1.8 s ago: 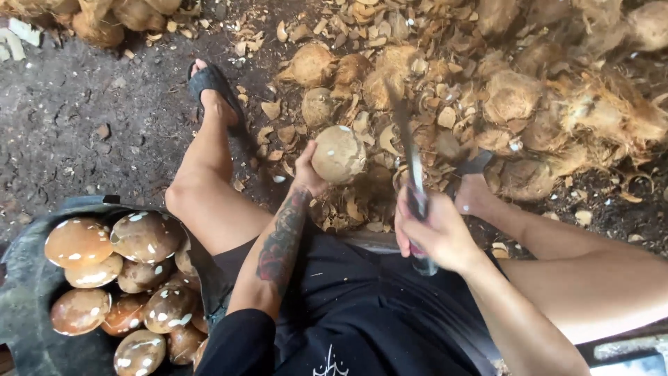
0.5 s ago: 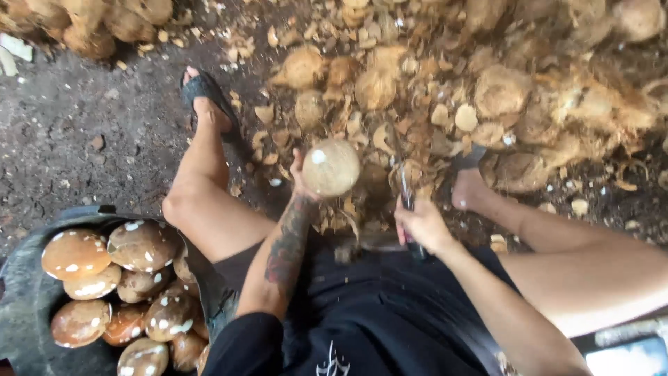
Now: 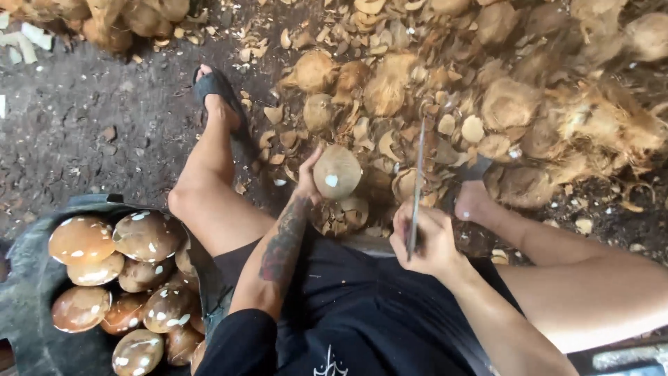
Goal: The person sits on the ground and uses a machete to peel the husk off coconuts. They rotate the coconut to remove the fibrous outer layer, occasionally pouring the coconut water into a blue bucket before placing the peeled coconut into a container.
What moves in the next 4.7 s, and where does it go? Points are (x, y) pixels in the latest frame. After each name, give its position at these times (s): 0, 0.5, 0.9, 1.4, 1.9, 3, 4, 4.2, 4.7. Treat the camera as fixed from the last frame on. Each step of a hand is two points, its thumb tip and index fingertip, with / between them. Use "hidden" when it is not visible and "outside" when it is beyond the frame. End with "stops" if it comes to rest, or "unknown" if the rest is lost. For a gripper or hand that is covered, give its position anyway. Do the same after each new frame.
curved machete: (416, 193) (409, 150) (413, 120) (377, 174) (377, 174) (377, 174) (416, 131) (419, 127) (408, 123)
pale peeled coconut: (337, 172) (326, 165) (330, 174) (288, 137) (127, 295) (193, 300) stops
left hand: (319, 145)/(342, 148) (294, 144)/(326, 138) (310, 153)/(329, 151) (234, 132)/(252, 118) outside/(67, 329) (26, 308)/(93, 267) (335, 112)/(314, 109) (332, 114)/(313, 113) (268, 83)/(292, 86)
right hand: (397, 230)/(401, 237) (402, 192)/(410, 183) (405, 148)/(412, 154) (272, 122)/(281, 105) (142, 331)/(72, 293) (172, 162)/(155, 158) (401, 161)/(415, 155) (413, 157)/(418, 151) (406, 152)/(409, 153)

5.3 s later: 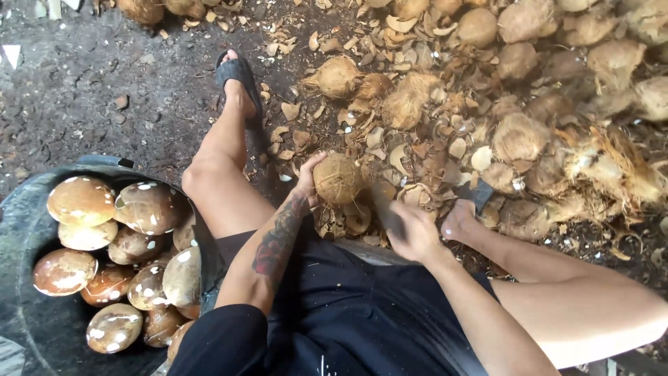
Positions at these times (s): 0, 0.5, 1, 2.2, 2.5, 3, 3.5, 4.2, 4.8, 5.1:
curved machete: (384, 207) (390, 190) (446, 186) (371, 206) (379, 197) (394, 227) (412, 245) (379, 206) (385, 205) (375, 201)
round brown coconut: (337, 179) (350, 176) (359, 190) (345, 174) (346, 162) (348, 170) (342, 173) (346, 174) (346, 171) (350, 169)
left hand: (323, 152)/(341, 157) (333, 143)/(356, 142) (345, 160)/(366, 170) (332, 151)/(349, 157) (322, 143)/(346, 146) (325, 145)/(353, 153) (319, 152)/(341, 154) (334, 155)/(347, 158) (335, 158)/(341, 155) (340, 154)/(345, 151)
right hand: (388, 230)/(388, 208) (370, 185)/(368, 193) (410, 190)/(418, 191) (377, 246)/(380, 249) (360, 232)/(365, 230) (389, 245)/(388, 244) (391, 240)/(388, 244) (383, 243)/(386, 221) (384, 236)/(390, 221) (385, 244)/(388, 247)

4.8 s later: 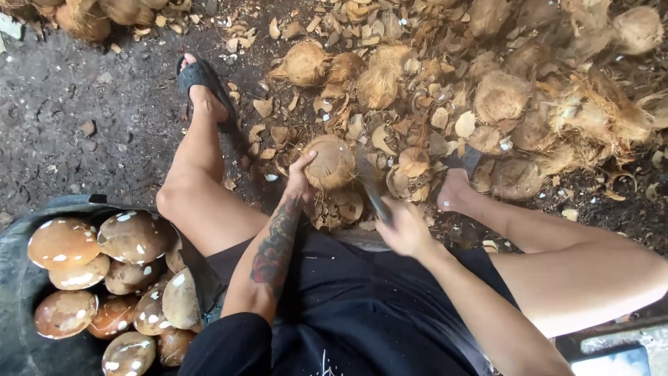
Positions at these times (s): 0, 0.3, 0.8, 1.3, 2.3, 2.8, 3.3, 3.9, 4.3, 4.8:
curved machete: (373, 190) (362, 187) (421, 137) (388, 216) (467, 186) (391, 177) (397, 177) (388, 195) (406, 232) (494, 244)
left hand: (315, 151)/(321, 145) (319, 146)/(325, 141) (300, 137)/(333, 139) (296, 137)/(322, 134) (298, 148)/(319, 151) (295, 136)/(320, 139) (298, 142)/(325, 144) (284, 146)/(321, 137) (320, 150)/(335, 152) (315, 149)/(328, 152)
right hand: (375, 223)/(379, 206) (378, 230)/(381, 232) (375, 192)/(378, 190) (380, 235)/(382, 236) (402, 225)/(408, 230) (389, 222)/(396, 229) (401, 220)/(405, 226) (387, 237)/(391, 247) (383, 222)/(388, 229) (390, 230)/(398, 235)

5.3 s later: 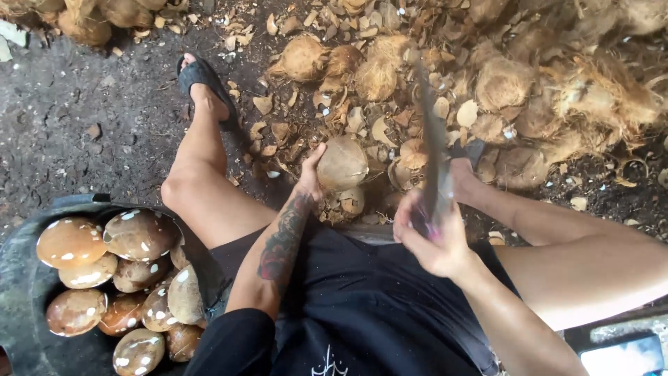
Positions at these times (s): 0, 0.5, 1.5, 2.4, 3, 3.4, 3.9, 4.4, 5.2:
curved machete: (435, 167) (364, 191) (393, 197) (369, 181) (367, 178) (422, 156) (381, 196) (445, 209) (403, 120)
round brown coconut: (341, 163) (334, 159) (334, 173) (336, 149) (326, 147) (323, 155) (331, 158) (323, 157) (319, 162)
left hand: (322, 140)/(342, 146) (310, 129)/(335, 132) (321, 146)/(336, 151) (324, 146)/(329, 125) (306, 135)/(317, 136) (301, 133)/(318, 133) (306, 139)/(323, 135) (298, 140)/(317, 139) (298, 145)/(318, 146)
right hand: (397, 223)/(400, 227) (389, 231)/(399, 230) (400, 225)/(405, 232) (377, 230)/(379, 229) (376, 211)/(380, 192) (398, 211)/(397, 225) (379, 232)/(380, 233) (365, 239)/(367, 240) (391, 153)/(401, 149)

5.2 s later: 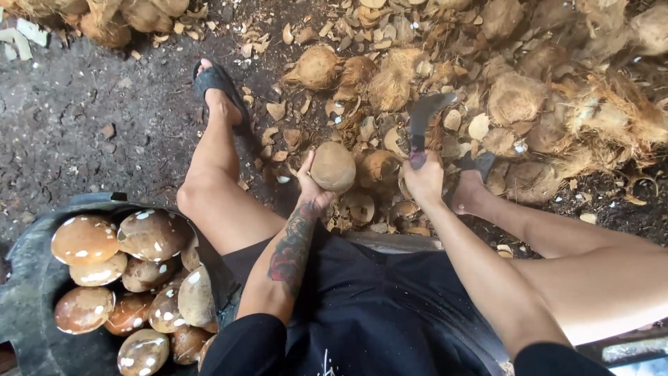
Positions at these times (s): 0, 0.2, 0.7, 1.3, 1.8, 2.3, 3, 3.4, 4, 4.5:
curved machete: (419, 131) (424, 129) (378, 178) (378, 178) (378, 178) (378, 178) (422, 152) (423, 148) (456, 108) (401, 187)
round brown coconut: (332, 167) (333, 171) (320, 146) (144, 249) (179, 247) (168, 258) stops
hairy tufted coconut: (317, 67) (317, 67) (317, 67) (317, 67) (317, 67) (317, 67) (315, 72) (312, 77) (336, 162) (340, 186)
left hand: (313, 149)/(332, 152) (315, 153)/(333, 155) (276, 136)/(302, 131) (13, 344)/(110, 254) (85, 300)/(153, 243) (36, 201)/(101, 171) (318, 51)/(307, 78) (318, 51)/(296, 85) (325, 149)/(327, 142) (324, 163)/(340, 159)
right hand: (405, 162)/(415, 159) (407, 155)/(416, 155) (315, 147)/(315, 112) (130, 312)/(110, 234) (154, 271)/(158, 235) (239, 103)/(254, 94) (398, 179)/(414, 178) (403, 164)/(419, 159) (424, 138)/(436, 120) (392, 207)/(397, 230)

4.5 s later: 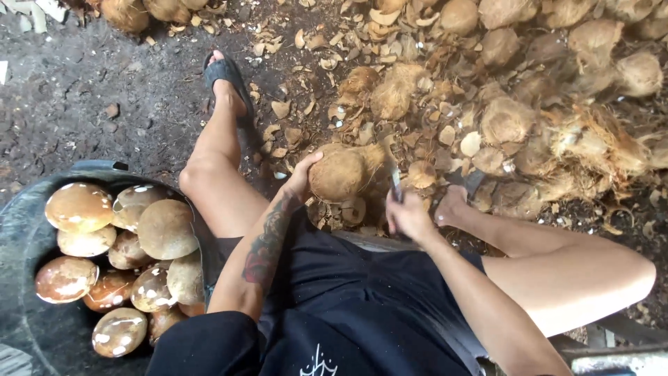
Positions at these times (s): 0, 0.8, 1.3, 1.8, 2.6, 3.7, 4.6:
curved machete: (396, 183) (451, 132) (591, 116) (475, 131) (640, 128) (428, 179) (367, 190)
hairy tufted coconut: (338, 173) (373, 172) (372, 176) (363, 183) (344, 142) (335, 157) (332, 162)
tuft of husk fibre: hidden (402, 166) (520, 134) (441, 167) (597, 156) hidden hidden
left hand: (326, 146)/(340, 149) (379, 184)/(390, 151) (361, 168)/(379, 152) (350, 170)/(376, 166) (317, 120)/(345, 119) (307, 143)/(325, 139) (325, 142)/(329, 144)
right hand: (385, 200)/(388, 222) (400, 162)/(409, 151) (521, 131)/(528, 149) (443, 160)/(442, 165) (623, 140)/(632, 143) (378, 229)/(387, 231) (371, 232)/(374, 236)

